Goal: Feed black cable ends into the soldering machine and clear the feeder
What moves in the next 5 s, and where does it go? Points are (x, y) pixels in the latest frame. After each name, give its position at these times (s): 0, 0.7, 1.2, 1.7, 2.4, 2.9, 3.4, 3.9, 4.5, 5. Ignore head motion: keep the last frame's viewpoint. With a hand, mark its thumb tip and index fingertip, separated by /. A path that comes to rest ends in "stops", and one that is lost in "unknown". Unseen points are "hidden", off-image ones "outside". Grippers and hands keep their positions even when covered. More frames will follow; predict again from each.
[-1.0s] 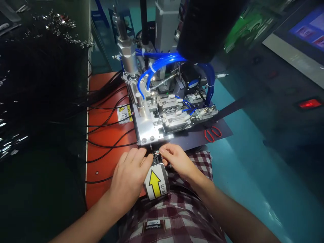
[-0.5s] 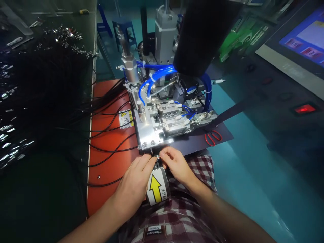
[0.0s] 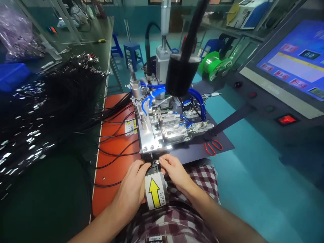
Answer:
black cable with stripped end: (109, 186) (105, 182) (111, 170) stops
black cable with stripped end: hidden hidden hidden (131, 197) (133, 195) (145, 199) (151, 192) (106, 202) (107, 194) (107, 190)
left hand: (143, 175)/(152, 166) (135, 184)/(136, 168) (120, 237)/outside (121, 199)/(135, 194) (133, 198)/(138, 197) unknown
right hand: (158, 157)/(161, 164) (173, 154)/(170, 160) (177, 160)/(176, 168) (176, 158)/(177, 168) (174, 168)/(175, 177) (159, 195)/(157, 196) (160, 193)/(160, 191) (164, 188)/(163, 192) (166, 180)/(165, 182) (162, 171)/(164, 175)

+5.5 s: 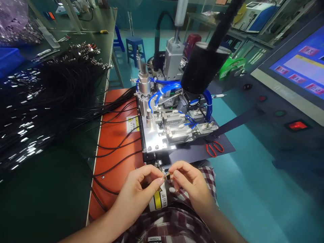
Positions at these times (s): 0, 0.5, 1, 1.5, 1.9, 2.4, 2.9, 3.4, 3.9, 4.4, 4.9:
left hand: (166, 178)/(166, 182) (167, 183)/(168, 190) (165, 177)/(167, 181) (164, 176)/(166, 184) (164, 176)/(165, 182) (163, 176)/(164, 183) (166, 178)/(164, 183) (166, 179)/(168, 187) (164, 174)/(165, 176) (164, 175)/(166, 173) (163, 171)/(165, 172)
right hand: (172, 171)/(170, 174) (164, 178)/(167, 185) (173, 167)/(175, 175) (171, 170)/(173, 176) (169, 174)/(171, 179) (172, 169)/(172, 175) (171, 175)/(170, 174) (168, 170)/(169, 176) (169, 173)/(168, 174) (169, 174)/(170, 175) (171, 178)/(166, 170)

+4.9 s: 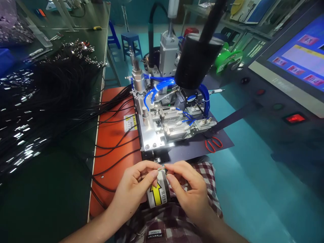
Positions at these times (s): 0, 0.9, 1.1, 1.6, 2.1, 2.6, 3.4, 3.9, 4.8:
left hand: (161, 170)/(163, 170) (158, 167)/(159, 168) (160, 168)/(160, 167) (161, 170)/(160, 172) (161, 171)/(160, 175) (162, 172)/(162, 178) (164, 173)/(163, 178) (169, 181)/(165, 186) (164, 173)/(161, 180)
right hand: (169, 175)/(164, 168) (163, 189)/(157, 174) (166, 178)/(161, 169) (156, 173)/(161, 180) (164, 172)/(164, 171) (164, 169)/(164, 173) (165, 170)/(166, 178) (166, 172)/(168, 178) (164, 169)/(164, 174)

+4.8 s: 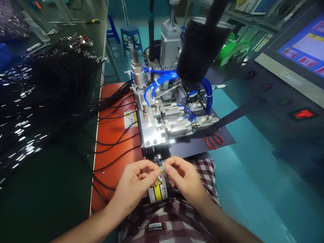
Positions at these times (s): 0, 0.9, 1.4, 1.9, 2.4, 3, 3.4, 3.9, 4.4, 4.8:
black cable with stripped end: (106, 186) (107, 187) (108, 179) stops
left hand: (164, 170)/(162, 176) (162, 168)/(161, 176) (149, 161)/(156, 158) stops
right hand: (164, 165)/(165, 171) (164, 166)/(164, 174) (162, 152)/(166, 158) (161, 153)/(165, 158) (162, 153)/(165, 159) (164, 153)/(164, 159) (161, 153)/(163, 159) (162, 161)/(163, 165) (163, 155)/(165, 159) (160, 152)/(161, 156)

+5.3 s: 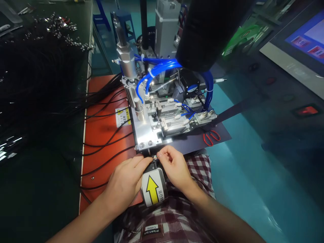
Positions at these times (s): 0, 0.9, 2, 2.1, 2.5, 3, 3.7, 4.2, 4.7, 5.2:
black cable with stripped end: (98, 186) (96, 188) (97, 190) (96, 191) (98, 189) (93, 179) (96, 175) (99, 172) stops
black cable with stripped end: hidden hidden hidden hidden hidden hidden hidden (124, 190) (95, 193) (95, 197)
left hand: (143, 167)/(153, 161) (142, 167)/(153, 163) (141, 169)/(153, 162) (141, 169)/(153, 160) (143, 169)/(151, 160) (131, 187)/(131, 167) (122, 162)/(125, 145) (123, 198)/(130, 199) (153, 189)/(158, 189) (155, 184)/(164, 186)
right hand: (159, 153)/(161, 160) (156, 152)/(160, 159) (156, 153)/(160, 159) (157, 153)/(160, 159) (156, 152)/(160, 159) (156, 154)/(160, 161) (171, 152)/(170, 159) (178, 159)/(175, 168) (161, 175)/(164, 181) (163, 174)/(162, 180)

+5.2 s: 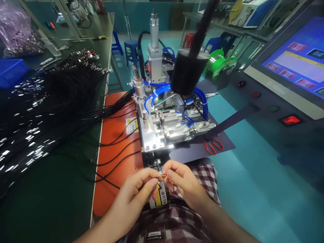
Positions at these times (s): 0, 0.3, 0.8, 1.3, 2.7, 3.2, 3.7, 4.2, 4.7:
left hand: (159, 179)/(166, 182) (158, 181)/(165, 184) (159, 180)/(163, 188) (164, 183)/(163, 192) (160, 173)/(158, 181) (158, 172)/(157, 180) stops
right hand: (165, 170)/(164, 177) (163, 173)/(164, 178) (162, 175)/(165, 183) (164, 176)/(168, 183) (162, 175)/(163, 179) stops

